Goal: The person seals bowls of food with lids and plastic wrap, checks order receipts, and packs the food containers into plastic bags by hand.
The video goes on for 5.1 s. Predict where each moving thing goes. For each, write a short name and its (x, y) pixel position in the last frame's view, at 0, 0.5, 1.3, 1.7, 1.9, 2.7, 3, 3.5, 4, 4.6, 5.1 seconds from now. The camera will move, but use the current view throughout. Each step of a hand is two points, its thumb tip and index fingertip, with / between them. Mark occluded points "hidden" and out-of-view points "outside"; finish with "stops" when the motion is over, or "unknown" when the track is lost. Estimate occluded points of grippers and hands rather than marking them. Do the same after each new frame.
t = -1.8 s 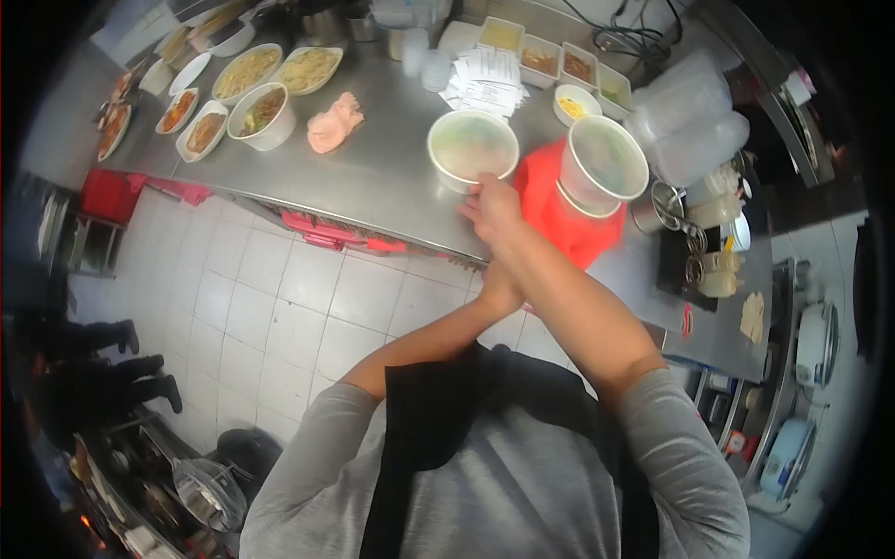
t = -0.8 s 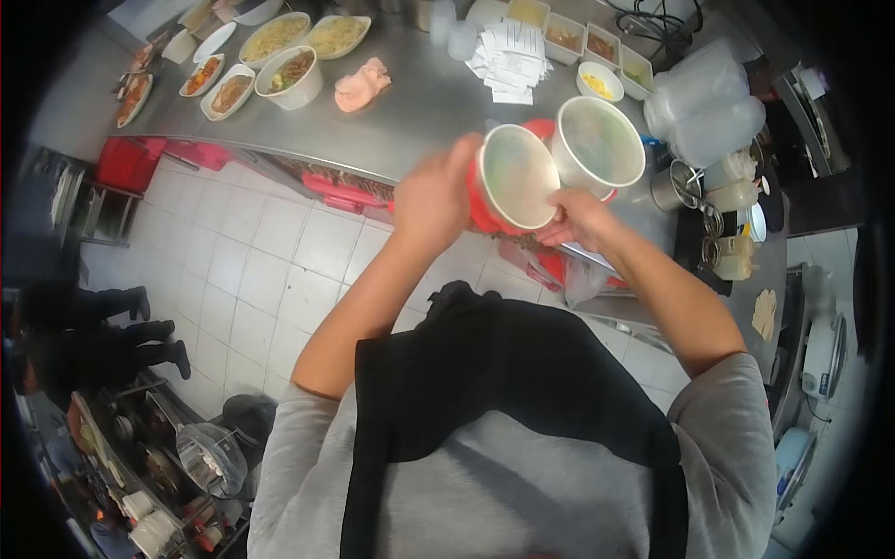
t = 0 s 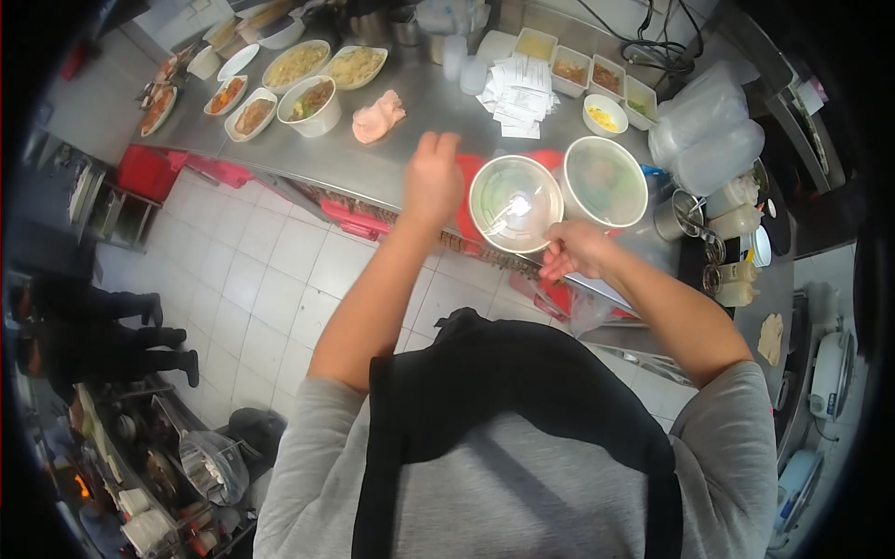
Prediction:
lidded white paper bowl of food: (516, 204) (510, 213) (548, 129) stops
red plastic bag: (473, 196) (499, 201) (533, 200) (559, 164) (588, 136) (583, 150) stops
white order receipt: hidden hidden hidden hidden hidden hidden hidden outside (490, 148) (613, 278) (642, 269)
left hand: (452, 164)/(454, 141) (477, 181)/(466, 179) (491, 151)/(499, 140) (504, 76)/(517, 78) (489, 11)/(506, 10) (343, 103)/(351, 82) (298, 129)/(306, 108) (169, 39)/(194, 9) (473, 132)/(467, 113) (598, 271)/(592, 253) (635, 258)/(631, 241)
right hand: (546, 233)/(554, 250) (538, 227)/(540, 241) (632, 185)/(628, 186) (668, 108)/(653, 95) (738, 81)/(711, 47) unknown

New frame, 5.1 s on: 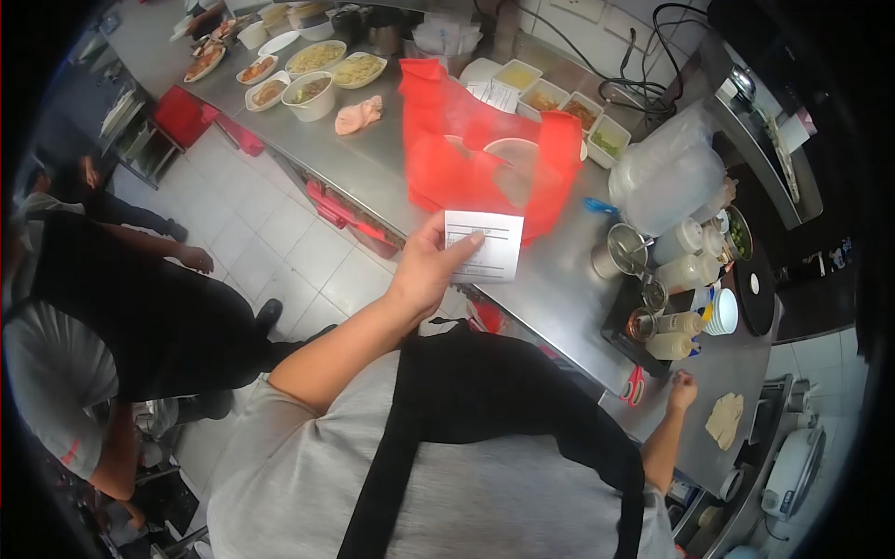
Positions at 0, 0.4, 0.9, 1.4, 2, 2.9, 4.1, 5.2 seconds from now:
red plastic bag: (482, 165) (482, 165) (482, 165) (482, 165) (482, 165) (478, 149) (808, 344) (780, 353)
white order receipt: (482, 246) (540, 220) (477, 141) (508, 160) (489, 124) (489, 124) hidden hidden
left hand: (479, 236)/(484, 222) (516, 211)/(515, 191) (445, 181)/(464, 172) (402, 157)/(412, 148) (413, 148)/(453, 130) (422, 109)/(438, 85) (413, 132)/(419, 117) (534, 285)/(529, 245)
right hand: (686, 370)/(685, 372) (589, 244)/(580, 229) (488, 134)/(506, 119) (517, 155)/(515, 142) (497, 180)/(495, 146) (529, 147)/(561, 108) unknown

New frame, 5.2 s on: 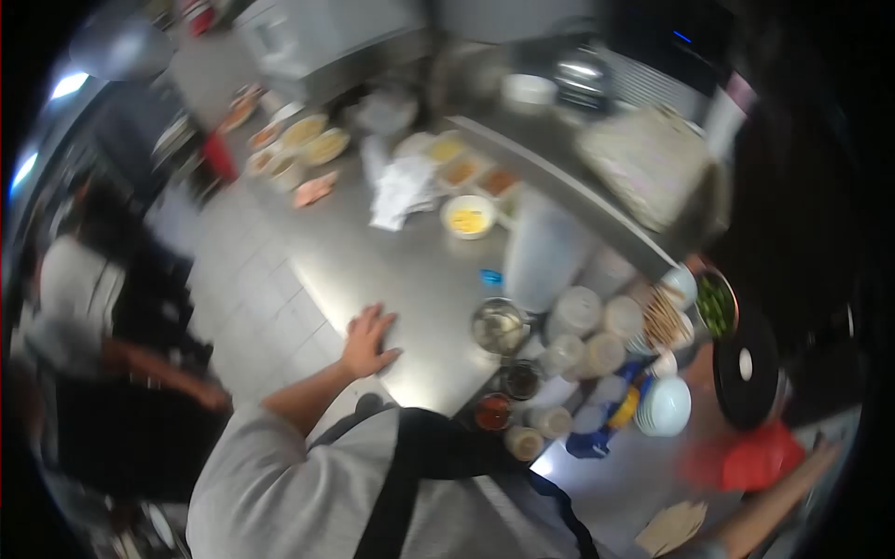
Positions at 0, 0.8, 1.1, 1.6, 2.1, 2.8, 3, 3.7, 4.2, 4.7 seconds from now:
white paper bowl of meat and greens: (285, 170) (285, 170) (284, 169) (259, 179) (340, 254) stops
clear round plastic lid: hidden hidden hidden hidden hidden hidden hidden (197, 143) (262, 243) (254, 243)

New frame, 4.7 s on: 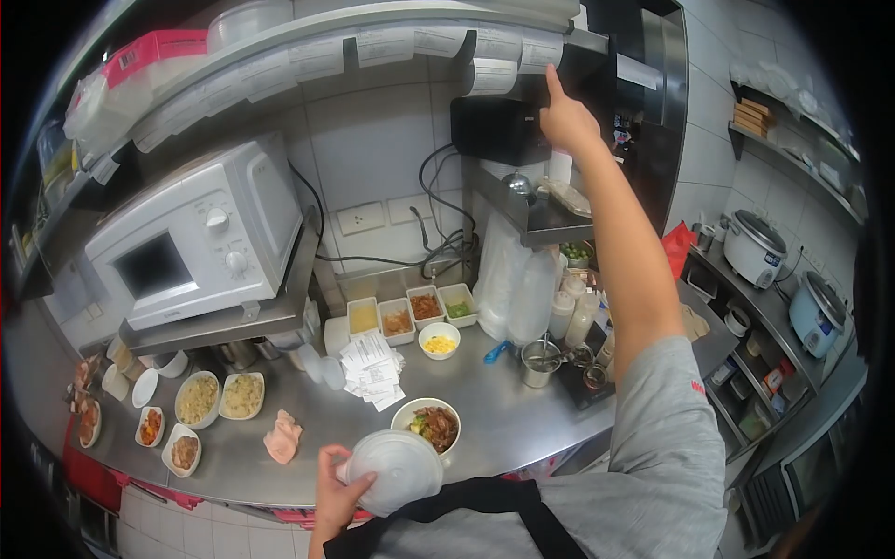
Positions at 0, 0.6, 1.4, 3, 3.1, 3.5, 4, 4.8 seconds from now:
white paper bowl of meat and greens: (428, 426) (428, 426) (428, 426) (428, 426) (428, 426) (428, 426) (436, 426) (457, 430)
clear round plastic lid: (393, 471) (407, 480) (411, 468) hidden hidden (427, 423) (436, 425) (459, 427)
left hand: (372, 476)/(351, 453) (387, 456)/(390, 428) (384, 456)/(382, 426) unknown
right hand: (544, 117)/(550, 71) (396, 452)/(378, 438) (386, 432)/(387, 425) unknown

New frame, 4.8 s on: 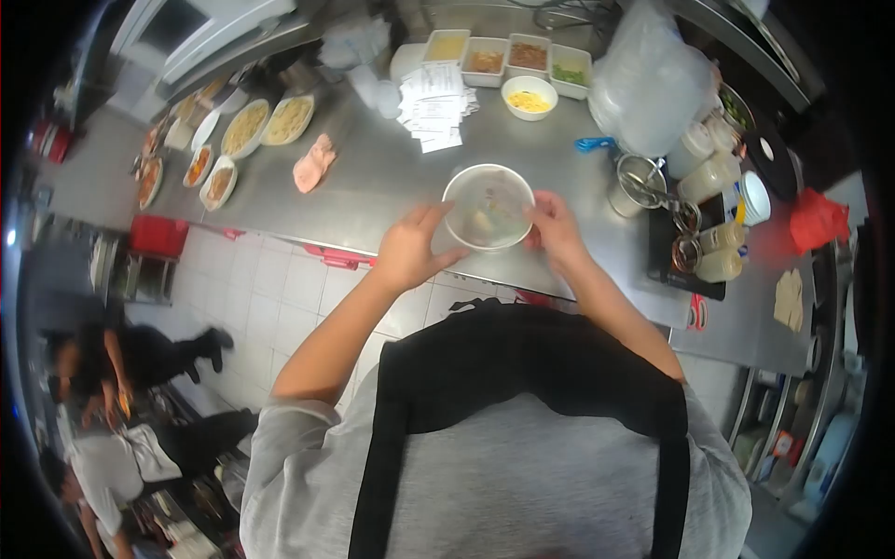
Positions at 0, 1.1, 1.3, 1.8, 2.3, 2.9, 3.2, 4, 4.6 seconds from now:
white paper bowl of meat and greens: (488, 208) (492, 218) (498, 208) (503, 210) (495, 186) (493, 188) (493, 188) (493, 188) (480, 185)
clear round plastic lid: (488, 205) (474, 201) (495, 203) (508, 210) (497, 185) (498, 185) (498, 185) (498, 185) (479, 181)
left hand: (455, 258)/(454, 201) (447, 247)/(486, 166) (477, 252)/(499, 175) (516, 173)/(523, 167) (474, 157)/(482, 152) (652, 323)/(654, 328) (758, 289)/(749, 300) (792, 294)/(793, 287) (435, 199)/(406, 183)
right hand: (525, 209)/(530, 198) (497, 223)/(515, 196) (538, 226)/(545, 219) (546, 198)/(549, 194) (598, 207)/(601, 207) (739, 233)/(748, 230) (784, 294)/(797, 282) (725, 378)/(735, 359) (527, 182)/(523, 156)

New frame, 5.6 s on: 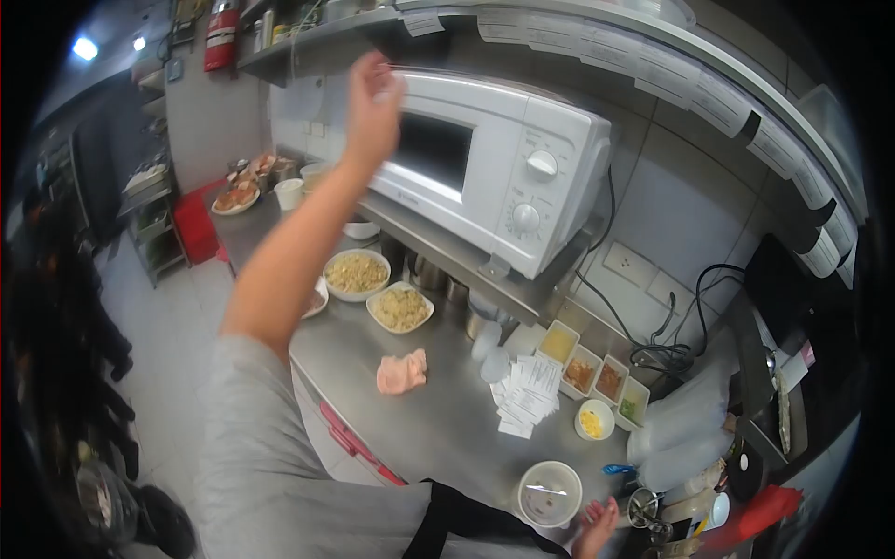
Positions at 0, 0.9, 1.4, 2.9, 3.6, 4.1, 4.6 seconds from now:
white order receipt: (422, 22) (512, 459) (572, 518) (559, 514) stops
left hand: (407, 90)/(382, 67) (473, 483)/(486, 483) (509, 501)/(526, 494) outside/(358, 558) outside outside outside
right hand: (611, 507)/(608, 498) (508, 499)/(518, 489) (578, 513)/(577, 508) (510, 558)/(513, 555) outside/(518, 557) outside/(498, 553) (499, 557)/(505, 553)

